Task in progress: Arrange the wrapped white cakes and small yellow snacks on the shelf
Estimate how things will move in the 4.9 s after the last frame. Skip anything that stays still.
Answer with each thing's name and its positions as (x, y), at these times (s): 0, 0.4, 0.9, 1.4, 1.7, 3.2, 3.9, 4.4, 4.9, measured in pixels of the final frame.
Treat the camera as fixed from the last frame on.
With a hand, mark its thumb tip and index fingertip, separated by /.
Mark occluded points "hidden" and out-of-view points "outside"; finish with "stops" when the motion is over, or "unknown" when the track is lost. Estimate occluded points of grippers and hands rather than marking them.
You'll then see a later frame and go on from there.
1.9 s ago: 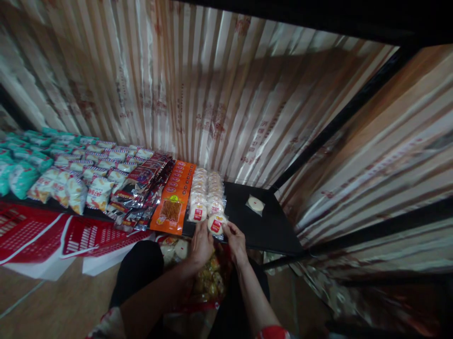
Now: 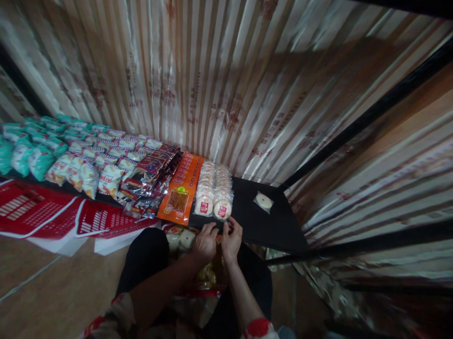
wrapped white cake with red label: hidden hidden (191, 240) (192, 240) (193, 244) (200, 244) (207, 234) (207, 223) (204, 216)
left hand: (214, 237)/(219, 230) (205, 246)/(209, 241) (190, 249)/(190, 240) (191, 251)/(190, 238) (190, 247)/(193, 241) (196, 233)/(196, 236) (201, 233)/(202, 234) (201, 221)/(203, 218) (199, 218)/(198, 209)
right hand: (227, 223)/(229, 219) (209, 241)/(205, 237) (196, 243)/(196, 238) (198, 241)/(197, 237) (199, 240)/(196, 236) (211, 240)/(211, 241) (215, 239)/(217, 232) (215, 228)/(215, 225) (211, 219)/(210, 220)

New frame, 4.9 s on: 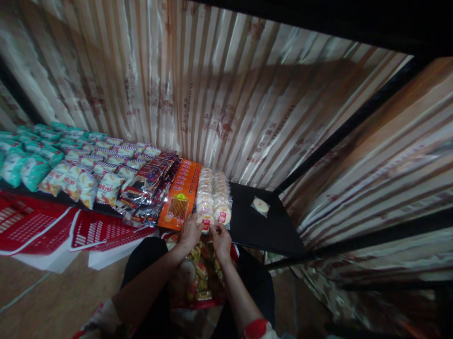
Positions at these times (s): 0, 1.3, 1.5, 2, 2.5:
left hand: (200, 224)/(199, 215) (200, 221)/(198, 206) stops
right hand: (212, 225)/(211, 227) (219, 221)/(225, 216) (225, 214)/(234, 209) (223, 206)/(230, 200) (223, 205)/(231, 200)

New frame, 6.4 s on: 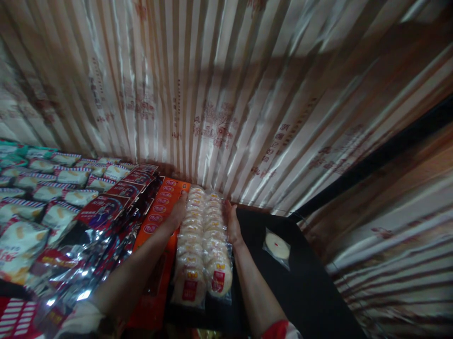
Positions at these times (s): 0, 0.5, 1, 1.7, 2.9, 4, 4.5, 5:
wrapped white cake with red label: (219, 278) (219, 278) (219, 278) (219, 278) (215, 272) stops
wrapped white cake with red label: (190, 287) (190, 287) (190, 287) (190, 287) (187, 279) (183, 278) stops
right hand: (237, 204)/(225, 197) (244, 226)/(230, 215) (241, 226)/(228, 215) (219, 316)/(212, 312) (212, 280)/(222, 256) outside outside unknown

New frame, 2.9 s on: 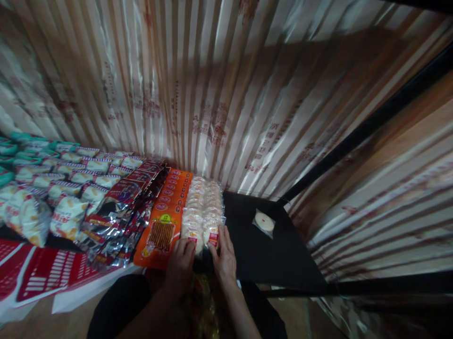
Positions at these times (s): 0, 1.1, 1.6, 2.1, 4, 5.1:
wrapped white cake with red label: hidden hidden hidden (173, 330) (190, 315) (193, 302)
left hand: (193, 250)/(196, 246) (179, 328)/(189, 308) (164, 338)/(174, 316) outside/(173, 318) (182, 310)/(188, 301) (184, 292)/(183, 294)
right hand: (212, 243)/(220, 226) (195, 304)/(189, 295) (183, 313)/(175, 298) unknown

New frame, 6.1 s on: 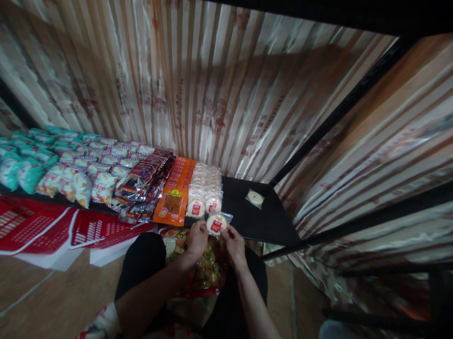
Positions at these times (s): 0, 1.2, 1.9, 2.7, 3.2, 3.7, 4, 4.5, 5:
wrapped white cake with red label: (217, 224) (215, 212) stops
left hand: (204, 229)/(206, 224) (200, 226)/(200, 214) (196, 223)/(195, 212) (196, 223)/(195, 212) (196, 224)/(195, 212) (196, 225)/(196, 213) (195, 228)/(197, 216) (191, 243)/(196, 234) (173, 250)/(172, 242)
right hand: (222, 228)/(221, 224) (222, 214)/(221, 212) (216, 216)/(224, 207) (213, 218)/(219, 206) (213, 216)/(218, 205) (213, 218)/(217, 206) (213, 220)/(216, 209) (200, 241)/(198, 230) (180, 246)/(176, 242)

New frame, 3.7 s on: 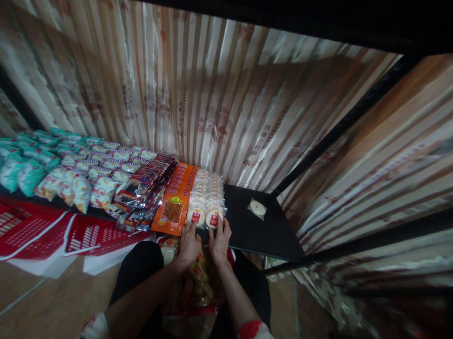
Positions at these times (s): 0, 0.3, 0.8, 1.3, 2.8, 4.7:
wrapped white cake with red label: hidden hidden hidden (169, 252) (185, 255) (200, 253)
left hand: (195, 236)/(195, 222) (194, 239)/(197, 226) (189, 255)/(195, 245) (171, 262)/(169, 253) unknown
right hand: (213, 228)/(217, 216) (213, 231)/(216, 219) (199, 253)/(197, 241) (178, 257)/(173, 252) (191, 260)/(188, 255) (208, 256)/(204, 252)

